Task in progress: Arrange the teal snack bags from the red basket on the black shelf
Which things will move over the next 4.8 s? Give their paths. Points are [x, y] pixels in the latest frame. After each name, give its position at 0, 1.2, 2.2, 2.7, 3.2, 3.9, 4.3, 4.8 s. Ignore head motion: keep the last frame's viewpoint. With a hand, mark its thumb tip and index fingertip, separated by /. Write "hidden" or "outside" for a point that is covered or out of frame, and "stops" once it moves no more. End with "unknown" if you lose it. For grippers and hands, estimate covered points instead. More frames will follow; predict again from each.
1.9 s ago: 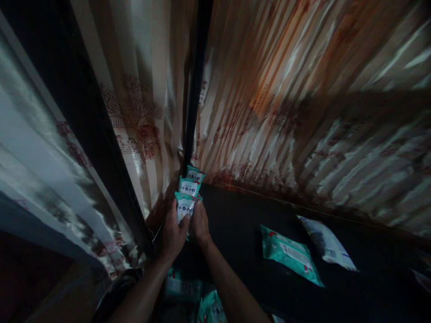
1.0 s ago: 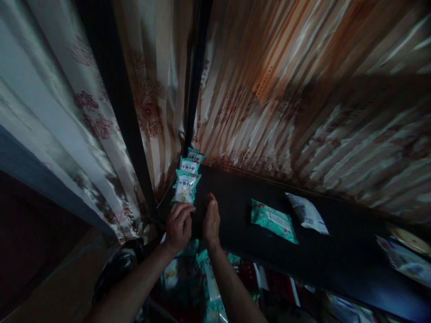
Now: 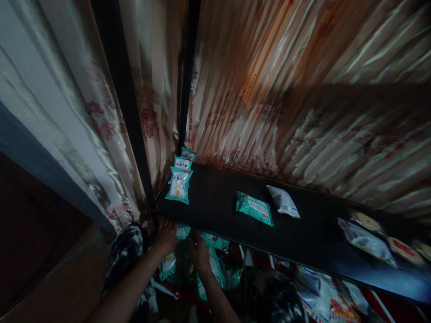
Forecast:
teal snack bag: [181, 233] [189, 254] [188, 257] [196, 252] [191, 244] [188, 238] [191, 241] [190, 241]
left hand: [176, 240]/[179, 223] [190, 246]/[186, 237] [186, 245]/[183, 237] [188, 252]/[185, 242] unknown
right hand: [190, 238]/[188, 232] [200, 242]/[201, 233] [200, 239]/[196, 245] [208, 239]/[201, 247] [206, 243]/[203, 238] [199, 248]/[197, 243] [200, 249]/[196, 241] [191, 252]/[191, 239]

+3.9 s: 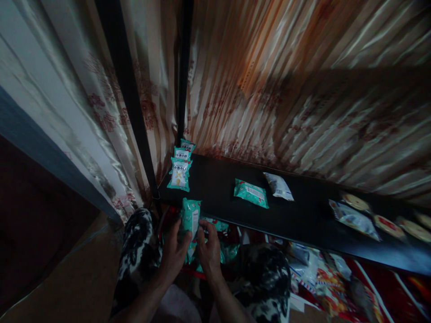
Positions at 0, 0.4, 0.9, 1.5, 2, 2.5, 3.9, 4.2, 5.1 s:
teal snack bag: [191, 220] [193, 222] [193, 222] [190, 222] [188, 211] [189, 191] [180, 181] [180, 180] [178, 177]
left hand: [189, 232]/[182, 219] [188, 232]/[188, 221] [189, 236]/[192, 226] [183, 227]/[181, 220] [180, 216]/[177, 208] [180, 195]/[176, 187] [179, 193]/[169, 179] [178, 192]/[170, 179] [177, 184]/[166, 173]
right hand: [201, 227]/[199, 224] [201, 227]/[198, 222] [193, 230]/[193, 221] [194, 231]/[192, 220] [189, 224]/[189, 212] [190, 201]/[189, 196] [185, 187]/[190, 178] [184, 185]/[188, 176] [182, 176]/[185, 169]

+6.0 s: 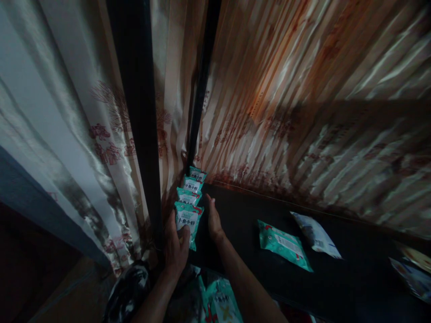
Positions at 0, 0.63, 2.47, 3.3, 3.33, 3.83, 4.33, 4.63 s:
left hand: [184, 228]/[174, 212] [183, 226]/[174, 213] [202, 258]/[209, 240] [198, 274]/[207, 255] [199, 277]/[209, 258] [187, 308]/[192, 280] [184, 312]/[185, 289] [187, 302]/[186, 293]
right hand: [213, 199]/[205, 194] [211, 189]/[203, 184] unknown

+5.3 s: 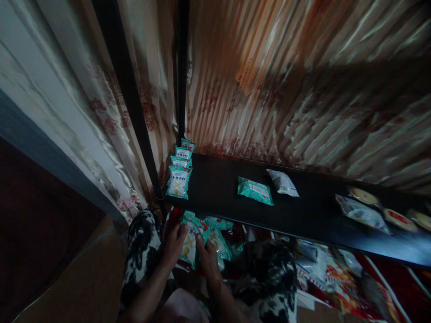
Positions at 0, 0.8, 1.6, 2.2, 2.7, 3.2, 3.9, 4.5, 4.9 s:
teal snack bag: [190, 241] [194, 238] [206, 223] [205, 221] [206, 220] stops
left hand: [185, 226]/[185, 225] [186, 217]/[193, 227] [198, 227]/[197, 223] [197, 225]/[192, 221] [197, 225]/[194, 221] [198, 224]/[194, 221] [198, 224]/[195, 220] [199, 225]/[200, 216] [198, 225]/[201, 217]
right hand: [199, 235]/[194, 235] [208, 231]/[196, 234] [211, 231]/[206, 227] [210, 232]/[209, 221] [211, 230]/[209, 220] [212, 229]/[209, 222] [213, 229]/[210, 223] [213, 228]/[213, 221] [211, 231]/[212, 222]

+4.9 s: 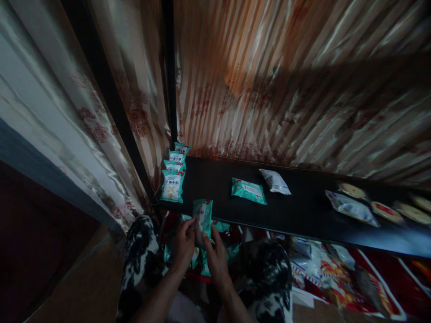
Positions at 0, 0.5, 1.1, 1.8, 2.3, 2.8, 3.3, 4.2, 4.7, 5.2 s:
teal snack bag: [202, 222] [197, 225] [193, 228] [194, 227] [195, 228] [196, 221] [198, 215] [202, 215] [208, 211] [209, 211]
right hand: [205, 234]/[206, 224] [204, 235]/[200, 225] [201, 239]/[197, 229] [204, 236]/[200, 233] [204, 235]/[200, 238] [204, 231]/[203, 226] [209, 224]/[208, 220] [209, 223]/[205, 218] [207, 221]/[204, 218] unknown

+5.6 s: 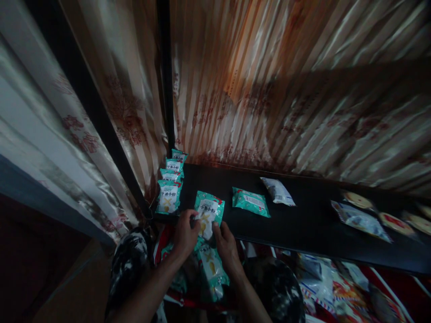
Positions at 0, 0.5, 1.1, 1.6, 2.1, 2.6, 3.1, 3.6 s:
teal snack bag: [208, 214] [206, 194] [201, 182] [199, 173] [197, 167] [198, 165] [195, 163] [194, 162]
left hand: [197, 222]/[198, 216] [198, 201]/[199, 194] [198, 194]/[197, 185] [199, 190]/[198, 180] [198, 186]/[196, 176] [200, 179]/[198, 174] stops
right hand: [215, 222]/[210, 224] [210, 203]/[211, 200] [206, 189]/[207, 187] [203, 179]/[204, 176] [201, 172]/[202, 171] [203, 170]/[204, 168] [200, 167]/[201, 165] [199, 167]/[201, 164]

